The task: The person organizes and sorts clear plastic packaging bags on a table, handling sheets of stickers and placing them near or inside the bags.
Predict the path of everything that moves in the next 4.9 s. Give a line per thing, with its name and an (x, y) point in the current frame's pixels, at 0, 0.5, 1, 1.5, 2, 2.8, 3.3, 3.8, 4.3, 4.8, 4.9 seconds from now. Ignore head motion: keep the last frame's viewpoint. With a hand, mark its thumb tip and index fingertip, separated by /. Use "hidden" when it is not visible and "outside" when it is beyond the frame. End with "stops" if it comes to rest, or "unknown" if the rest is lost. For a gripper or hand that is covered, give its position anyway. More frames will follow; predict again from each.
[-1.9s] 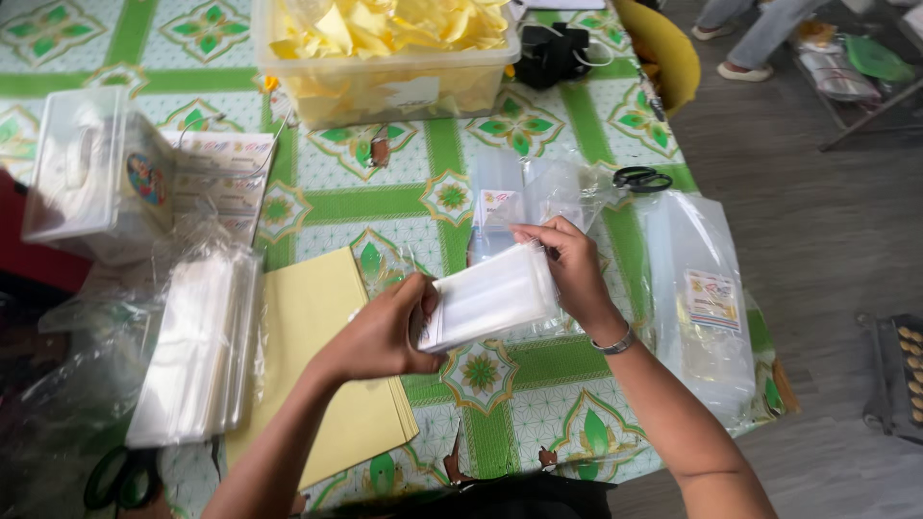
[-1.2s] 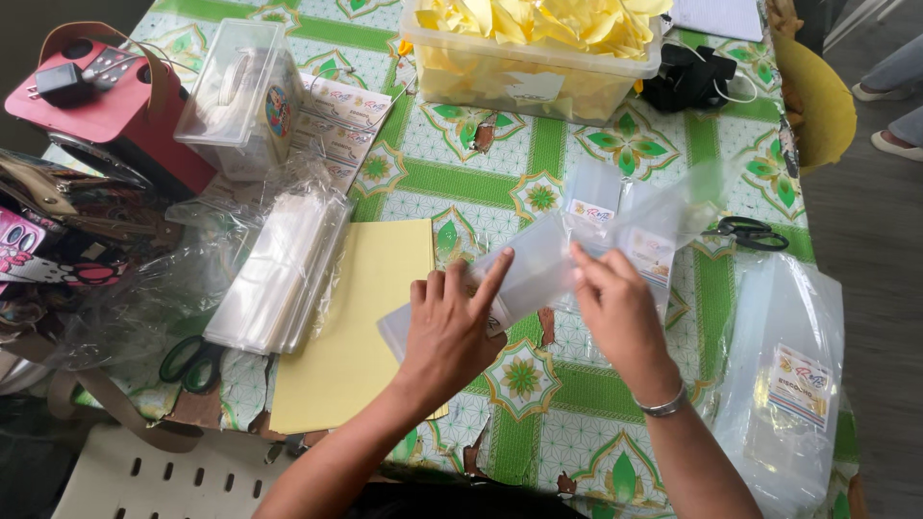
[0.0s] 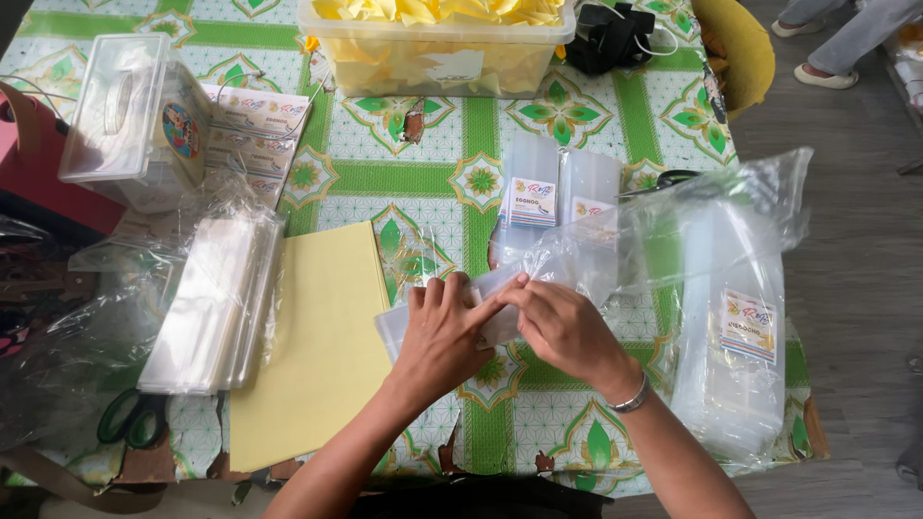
stack of chocolate-cookie labelled bags: (476, 308) (483, 311) (487, 318) (498, 320) (493, 345) (489, 344) (497, 335) (476, 313) (476, 314) (484, 317) (486, 310)
clear plastic sleeve: (663, 223) (682, 185) (636, 179) (593, 195) (549, 208) (531, 193) (556, 203) (703, 164) (602, 230) (579, 236) (568, 220)
left hand: (486, 350)/(517, 279) (494, 352)/(519, 287) (485, 365)/(473, 271) (490, 387)/(485, 283) (497, 396)/(511, 299) (489, 409)/(489, 313) (500, 398)/(486, 300) (498, 363)/(475, 280) (497, 361)/(454, 271) (505, 354)/(477, 266) (514, 344)/(474, 261)
right hand: (519, 312)/(508, 293) (614, 274)/(599, 232) (602, 256)/(576, 237) (587, 279)/(598, 254) (545, 284)/(586, 265) (535, 277)/(540, 254) (561, 288)/(584, 273) (554, 332)/(551, 298) (523, 300)/(531, 282) (525, 290)/(523, 275) (503, 306)/(501, 287)

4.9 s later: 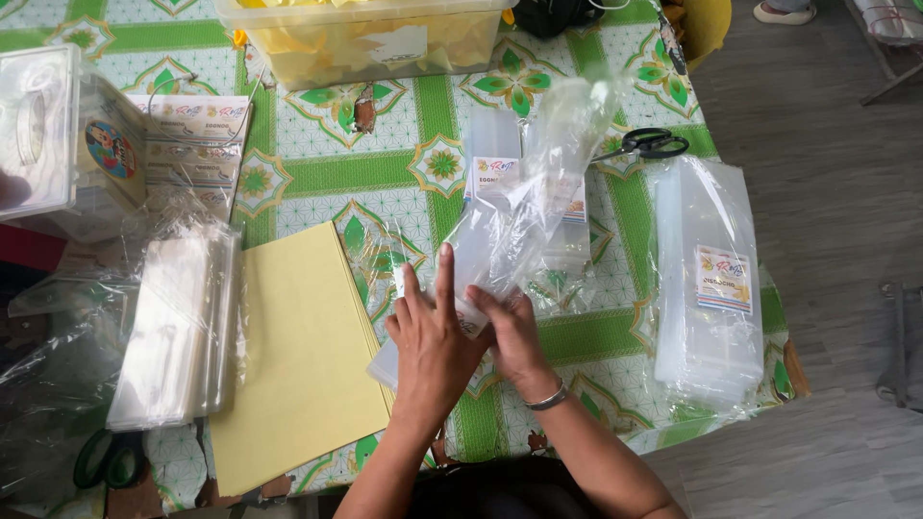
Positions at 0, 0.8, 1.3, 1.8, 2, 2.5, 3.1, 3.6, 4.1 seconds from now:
stack of chocolate-cookie labelled bags: (464, 296) (541, 255) (621, 285) (595, 281) stops
clear plastic sleeve: (537, 195) (555, 232) (626, 273) (594, 271) stops
stack of plain clear bags: (176, 332) (176, 332) (176, 332) (176, 332) (176, 332) (176, 332) (118, 234) (114, 244) (191, 239)
clear plastic sleeve: (187, 294) (187, 294) (187, 294) (187, 294) (187, 294) (187, 294) (123, 202) (128, 212) (209, 170)
left hand: (492, 330)/(439, 251) (416, 336)/(488, 301) (583, 386)/(568, 342) (213, 254)/(203, 242) (132, 154)/(82, 140) (216, 276)/(142, 243) (227, 296)/(171, 261) (230, 300)/(167, 261) (282, 300)/(245, 265)
right hand: (475, 293)/(472, 273) (480, 373)/(471, 338) (617, 311)/(625, 280) (602, 271)/(623, 237) (552, 249)/(562, 223) (450, 279)/(448, 266) (344, 270)/(346, 252) (327, 269)/(332, 243) (261, 257)/(281, 250)

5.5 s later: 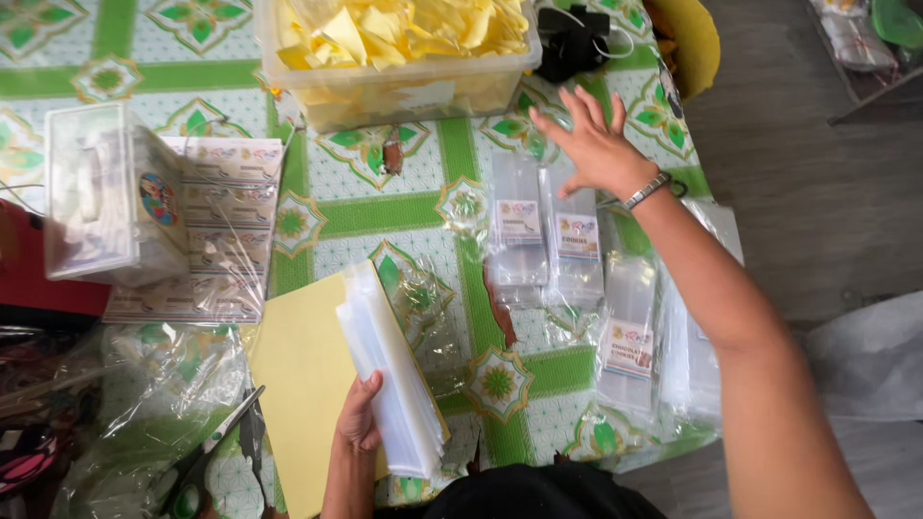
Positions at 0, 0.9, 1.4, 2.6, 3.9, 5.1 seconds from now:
stack of plain clear bags: (389, 372) (396, 381) (488, 359) (470, 340) (470, 340) (454, 335)
clear plastic sleeve: (483, 209) (482, 172) (553, 169) (570, 231) (542, 220) (533, 204)
left hand: (378, 376)/(391, 352) (391, 375)/(398, 348) (500, 372)/(483, 323) (557, 257)/(559, 251) (525, 271)/(555, 227) (453, 353)/(420, 333)
right hand: (558, 193)/(529, 108) (472, 200)/(477, 194) (559, 233)/(563, 226) (564, 269)/(605, 223) (569, 264)/(590, 253) (554, 236)/(572, 221)

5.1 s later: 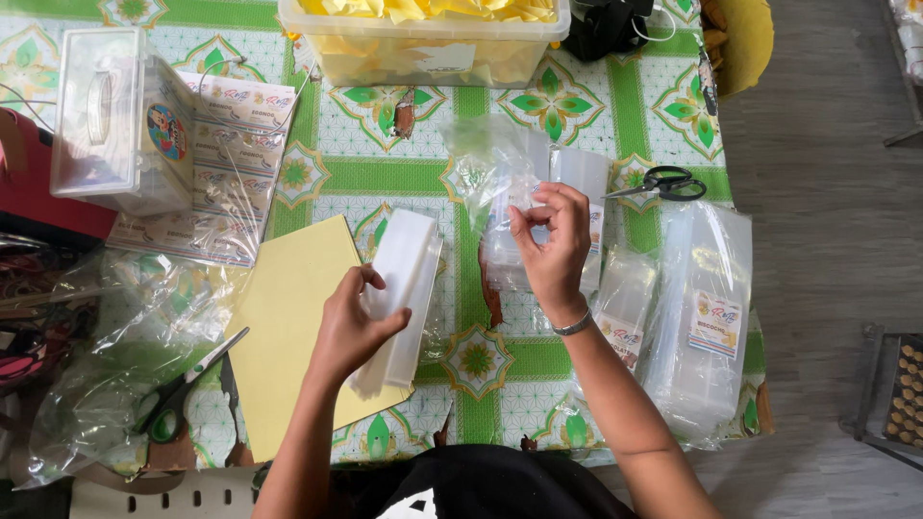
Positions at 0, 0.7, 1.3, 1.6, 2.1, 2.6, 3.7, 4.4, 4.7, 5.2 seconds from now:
stack of plain clear bags: (395, 296) (432, 285) (443, 269) (451, 265) (460, 283) (446, 268) (493, 194) (461, 190) stops
stack of plain clear bags: (414, 339) (414, 339) (414, 339) (414, 339) (414, 339) (414, 339) (414, 339) (395, 303) stops
clear plastic sleeve: (498, 173) (506, 163) (553, 172) (554, 161) (545, 192) (545, 172) (509, 160) (461, 205) stops
left hand: (404, 318)/(375, 293) (428, 336)/(413, 293) (448, 322)/(429, 287) (465, 316)/(440, 286) (451, 343)/(470, 285) (467, 314)/(461, 258) (436, 300)/(430, 252) (404, 304)/(360, 276) (406, 287)/(368, 287) (399, 309)/(376, 295)
right hand: (515, 210)/(536, 197) (500, 226)/(501, 215) (519, 245)/(519, 235) (526, 245)/(530, 233) (536, 244)/(531, 238) (484, 286)/(484, 278) (465, 298)/(472, 268) (452, 338)/(442, 325) (425, 323)/(421, 310) (423, 332)/(425, 315)

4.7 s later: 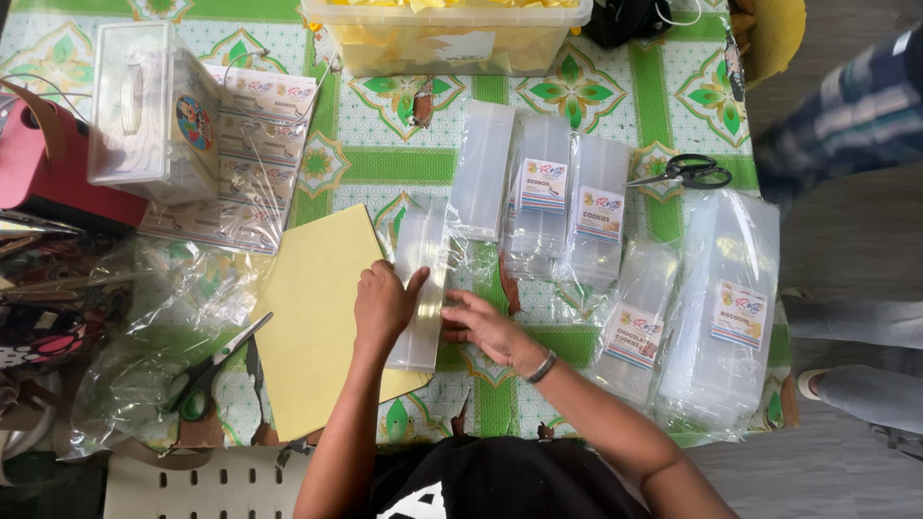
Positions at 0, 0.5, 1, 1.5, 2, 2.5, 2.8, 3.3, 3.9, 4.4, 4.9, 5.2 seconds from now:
stack of plain clear bags: (418, 291) (416, 288) (511, 362) (549, 353) (504, 367) (468, 329) (456, 325) (439, 298) (432, 300) (437, 305) (438, 286) (434, 291)
left hand: (424, 273)/(387, 273) (418, 294)/(395, 280) (474, 385)/(483, 361) (446, 354)/(460, 294) (502, 395)/(471, 322) (448, 391)/(425, 354) (429, 377)/(410, 342) (431, 339)/(410, 306) (453, 336)/(423, 298) (433, 349)/(454, 300) (437, 327)/(448, 279) (442, 328)/(438, 277)
right hand: (443, 308)/(439, 296) (441, 318)/(443, 301) (515, 367)/(552, 255) (513, 385)/(569, 277) (457, 412)/(501, 312) (505, 282)/(526, 262) (496, 275)/(518, 269) (505, 271)/(508, 263) (488, 258)/(491, 257) (507, 246)/(507, 244) (504, 255)/(507, 253) (480, 267)/(486, 263)

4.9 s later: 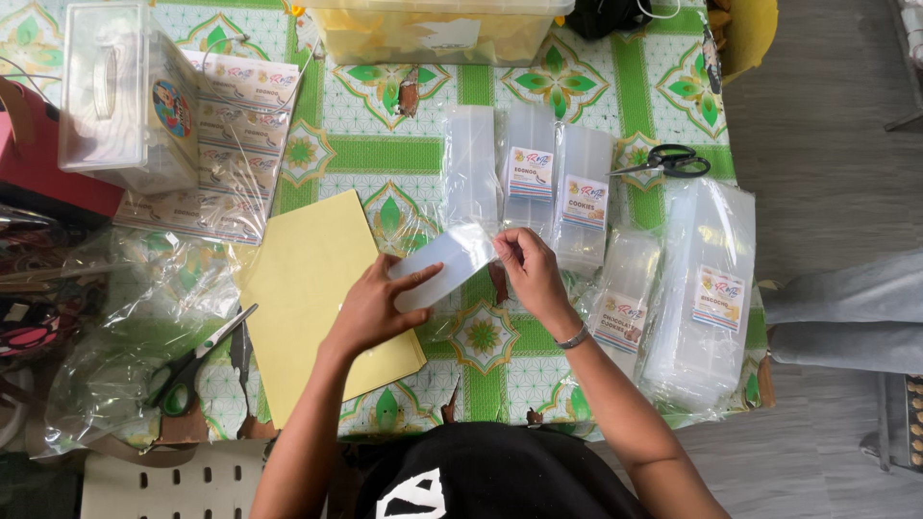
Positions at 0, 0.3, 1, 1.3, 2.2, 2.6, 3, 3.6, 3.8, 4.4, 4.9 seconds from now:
stack of plain clear bags: (470, 166) (470, 166) (464, 198) (471, 204) (423, 336) (448, 289) (437, 148) (384, 101) stops
stack of plain clear bags: (430, 274) (426, 279) (459, 215) hidden hidden hidden hidden hidden hidden hidden hidden
clear plastic sleeve: (469, 187) (464, 182) (461, 213) (467, 223) (418, 353) (442, 302) (430, 158) (374, 102) stops
yellow-backed sticker sheets: (317, 303) (317, 303) (317, 303) (317, 303) (317, 303) (317, 303) (317, 303) (317, 303) (314, 301) (341, 242) (370, 299)
left hand: (428, 315)/(439, 267) (433, 316)/(430, 266) (459, 277)/(421, 228) (397, 204)/(418, 201) (382, 398)/(358, 341) (424, 359)/(400, 313) (418, 184)/(393, 155) (296, 279)/(263, 274) (307, 333)/(268, 322) (312, 315)/(317, 278) (326, 321)/(325, 307)
right hand: (495, 244)/(498, 243) (472, 256)/(477, 252) (466, 276)/(469, 275) (488, 261)/(486, 265) (435, 324)/(425, 314) (452, 311)/(461, 268) (496, 308)/(489, 296) (407, 291)/(404, 283) (376, 274)/(389, 258) (438, 224)/(402, 211) (468, 258)/(477, 245)

